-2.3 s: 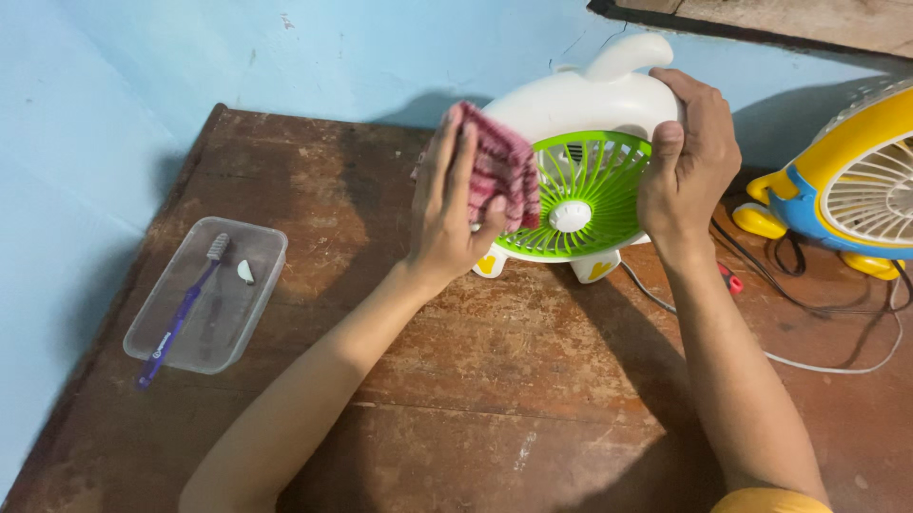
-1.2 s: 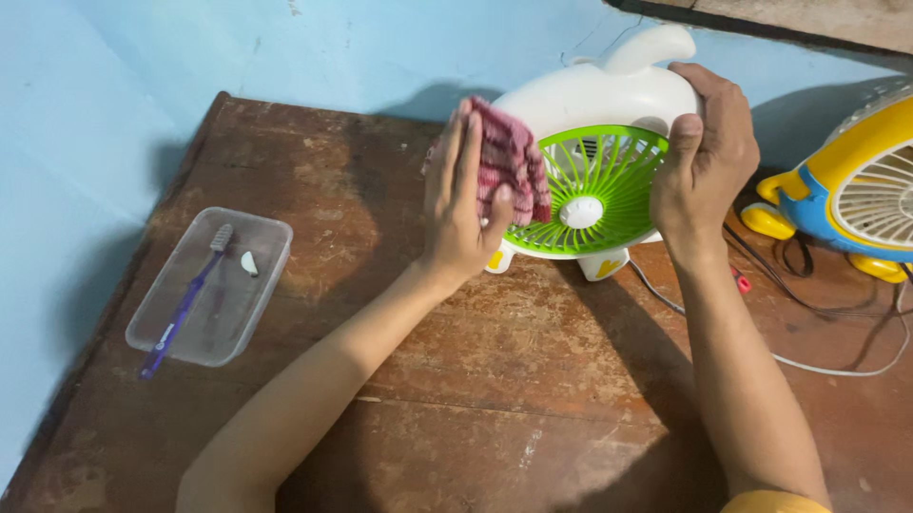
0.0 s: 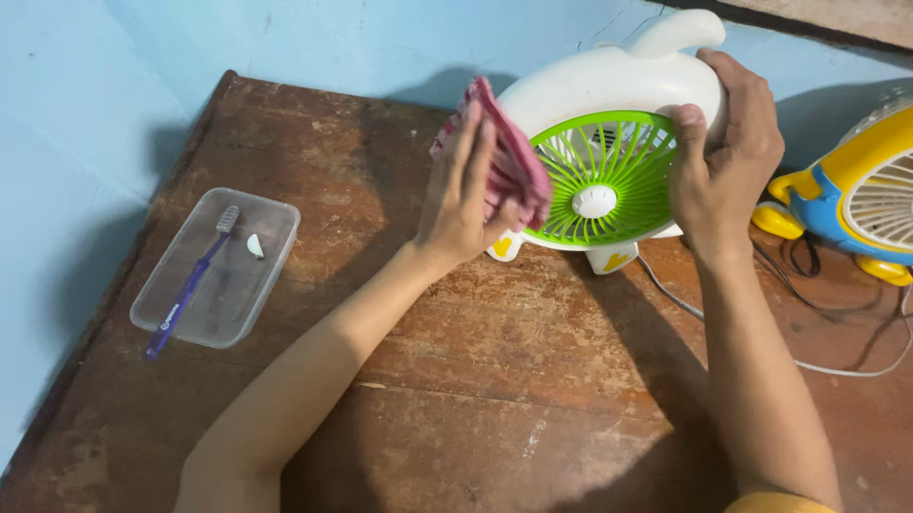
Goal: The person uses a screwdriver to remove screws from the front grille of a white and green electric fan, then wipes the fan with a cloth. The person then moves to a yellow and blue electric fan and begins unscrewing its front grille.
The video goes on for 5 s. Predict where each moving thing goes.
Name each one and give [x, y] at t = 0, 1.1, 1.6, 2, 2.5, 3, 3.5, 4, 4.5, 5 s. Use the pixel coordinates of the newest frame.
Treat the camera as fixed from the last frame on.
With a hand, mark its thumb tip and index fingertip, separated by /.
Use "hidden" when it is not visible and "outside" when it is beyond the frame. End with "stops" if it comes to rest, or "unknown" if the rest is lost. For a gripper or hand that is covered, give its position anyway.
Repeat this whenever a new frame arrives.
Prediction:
white and green fan: [599, 160] [561, 131] [414, 59] [316, 65] [317, 79] stops
pink striped cloth: [502, 160] [497, 222] [505, 275] [495, 275] [489, 270] [499, 274] stops
light gray power cord: [820, 369] [820, 369] [820, 369] [820, 369] [820, 369] [820, 369] [608, 230] [546, 195] [569, 201] [537, 155]
left hand: [515, 201]/[482, 130] [524, 260]/[516, 212] [510, 296]/[518, 255] [506, 296]/[509, 257] [498, 290]/[500, 250] [499, 295]/[501, 257] [500, 296]/[502, 257] [500, 299]/[502, 258] [502, 281]/[472, 210] [498, 287]/[488, 227]
right hand: [681, 101]/[704, 66] [631, 173]/[657, 147] [502, 92]/[534, 46] [401, 94]/[431, 54] [437, 139]/[484, 60] [725, 285]/[744, 254] [616, 304]/[619, 296] [613, 255]/[631, 215] [671, 264]/[699, 260] [568, 228]/[566, 221]

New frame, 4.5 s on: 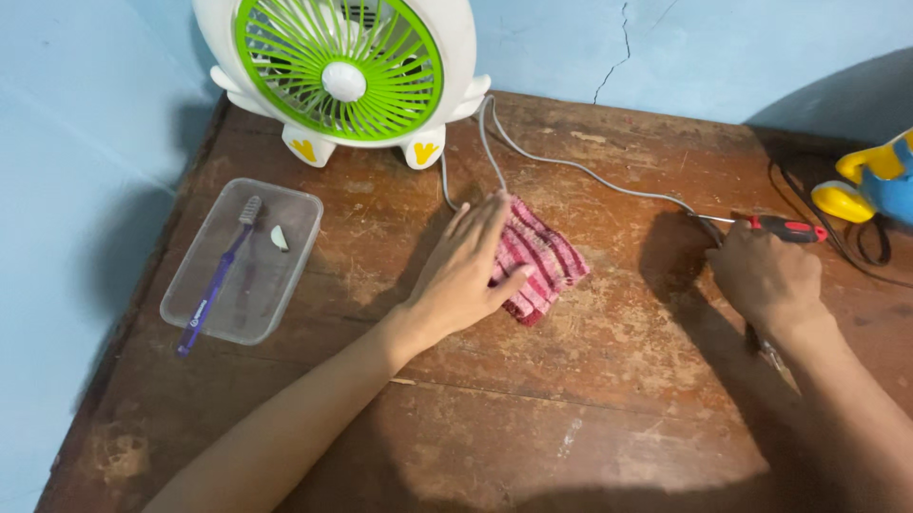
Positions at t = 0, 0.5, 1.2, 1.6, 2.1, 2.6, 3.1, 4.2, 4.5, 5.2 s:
pink striped cloth: [535, 261] [535, 261] [535, 261] [535, 261] [535, 261] [535, 261] [535, 261] outside outside outside
red and black screwdriver: [770, 225] [770, 225] [770, 225] [770, 225] [770, 225] [770, 225] [770, 225] [770, 225] [770, 225] [840, 291]
light gray power cord: [599, 180] [568, 129] [521, 92] [507, 58] [481, 31] [505, 54] [505, 128] stops
left hand: [529, 265]/[499, 190] [525, 271]/[515, 208] [522, 272]/[512, 211] [521, 272]/[512, 212] [520, 273]/[512, 219] [524, 268]/[507, 214] [528, 253]/[496, 197] [773, 337]/[789, 305] [853, 347]/[877, 312] [847, 310]/[847, 297]
right hand: [709, 248]/[740, 243] [600, 209]/[597, 201] [531, 109]/[538, 83] [529, 56]/[535, 22] outside [493, 15]/[491, 5] [535, 161]/[531, 148] outside outside outside

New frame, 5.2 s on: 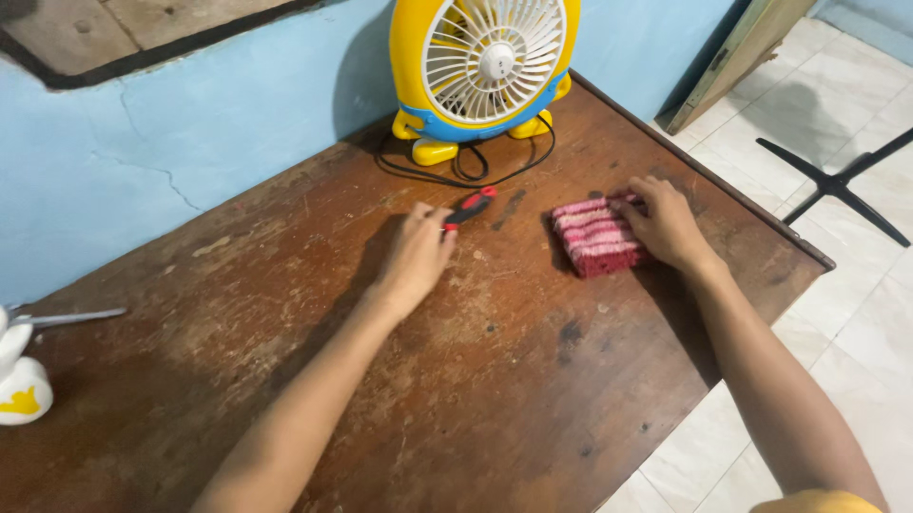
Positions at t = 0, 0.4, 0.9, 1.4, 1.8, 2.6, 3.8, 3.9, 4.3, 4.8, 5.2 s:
pink striped cloth: [601, 237] [604, 218] stops
red and black screwdriver: [462, 212] [555, 159] [588, 160] [579, 165] stops
yellow and blue fan: [485, 64] [485, 64] [485, 64] [485, 64] [479, 42] [409, 79] [359, 118] [353, 119] [325, 145] [254, 162] [195, 173]
left hand: [451, 237]/[451, 224] [539, 177]/[542, 158] [575, 163]/[574, 145] [419, 66]/[392, 33] [423, 54]/[389, 39] [333, 100]/[300, 84] [255, 153]/[198, 112] [254, 155]/[192, 114] [346, 232]/[288, 154] [249, 239]/[165, 154] [128, 243]/[87, 143]
right hand: [616, 206]/[616, 196] [669, 161]/[679, 145] [647, 166]/[668, 144] [643, 167]/[661, 144] [642, 167]/[660, 144] [613, 159]/[632, 131] [449, 149]/[447, 125] [441, 158]/[443, 138] [396, 235]/[412, 201] [317, 373]/[271, 305] [358, 230]/[343, 188]

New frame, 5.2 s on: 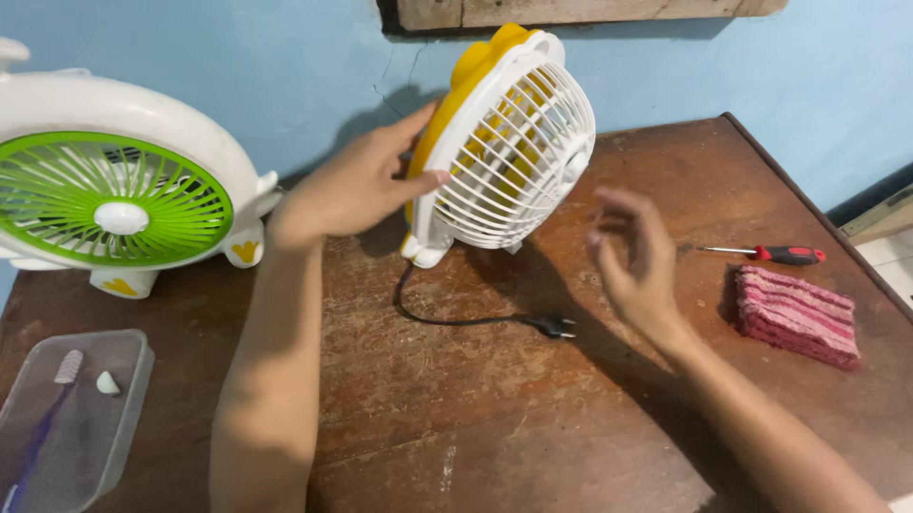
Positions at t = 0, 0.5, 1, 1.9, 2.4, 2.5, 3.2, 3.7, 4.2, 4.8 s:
yellow and blue fan: [499, 145] [470, 127] [472, 123] [475, 142] [476, 183] [479, 196] [445, 239] [456, 235] [441, 245] [444, 246]
left hand: [443, 181]/[445, 100] [382, 112]/[383, 58] [364, 118]/[383, 97] [359, 139]/[389, 123] [357, 191]/[386, 164] [352, 205]/[382, 172] [316, 229]/[363, 259] [387, 178]/[403, 126] [488, 250]/[498, 180] [489, 251]/[497, 175]
right hand: [590, 233]/[597, 194] [575, 132]/[563, 111] [540, 150]/[539, 131] [542, 165]/[541, 148] [553, 206]/[545, 190] [554, 216]/[546, 199] [551, 245]/[535, 242] [559, 245]/[539, 230] [578, 239]/[573, 229] [762, 228]/[797, 235]

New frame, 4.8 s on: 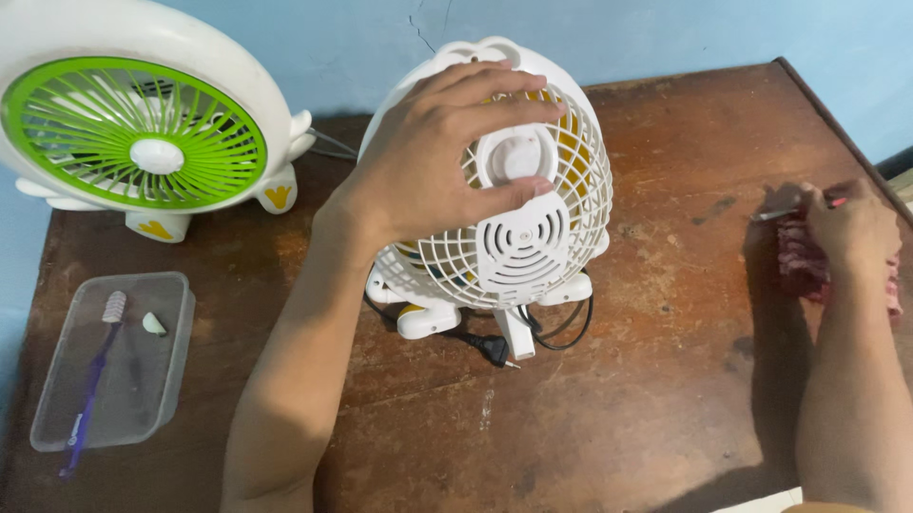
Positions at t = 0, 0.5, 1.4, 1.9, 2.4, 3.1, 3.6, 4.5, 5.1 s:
red and black screwdriver: [810, 205] [756, 167] [605, 239] [636, 214] [640, 248] [622, 251] [615, 249] [607, 267] [605, 263]
yellow and blue fan: [492, 192] [488, 191] [477, 222] [467, 222] [465, 215] [465, 210] [464, 209] [465, 221] [471, 227]
left hand: [541, 198]/[555, 115] [533, 177]/[547, 110] [484, 131]/[487, 111] [591, 211]/[582, 167] [555, 236]/[552, 210] [561, 234]/[551, 212] [572, 236]/[554, 208] [555, 225]/[558, 205] [559, 176]/[526, 127]
right hand: [805, 188]/[841, 197] [769, 157]/[751, 159] [573, 230]/[584, 229] [653, 188]/[642, 192] [650, 257]/[676, 220] [627, 265]/[645, 224] [609, 274]/[636, 224] [595, 292]/[627, 239] [600, 290]/[625, 241]

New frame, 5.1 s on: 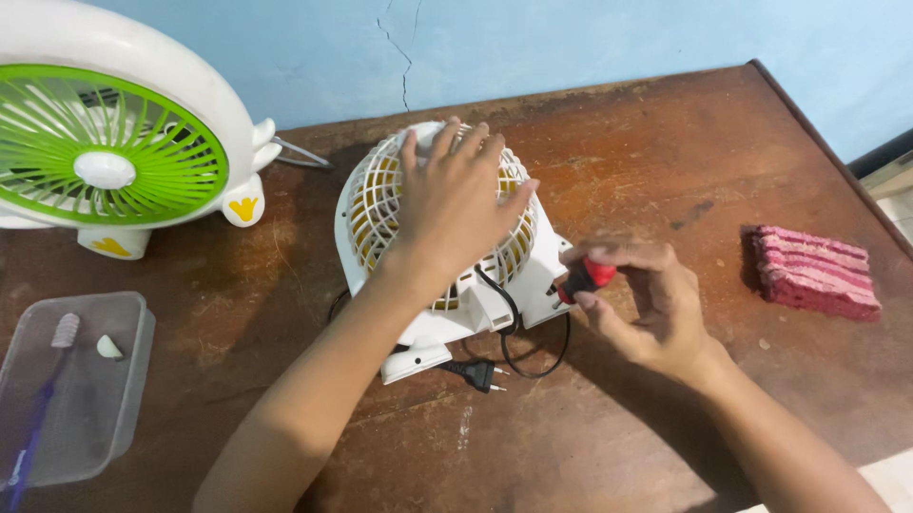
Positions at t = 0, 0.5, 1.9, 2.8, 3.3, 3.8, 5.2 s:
red and black screwdriver: [582, 279] [583, 291] [596, 285] [580, 278] [583, 283] [597, 282] [601, 287]
left hand: [534, 186]/[500, 134] [517, 172]/[470, 122] [519, 179]/[468, 124] [520, 179]/[470, 126] [517, 182]/[466, 117] [501, 176]/[456, 123] [502, 178]/[458, 125]
right hand: [578, 305]/[602, 255] [571, 317]/[594, 267] [568, 300]/[624, 262] [573, 304]/[602, 254] [584, 302]/[610, 262] [609, 295]/[630, 256] [607, 296]/[644, 264]

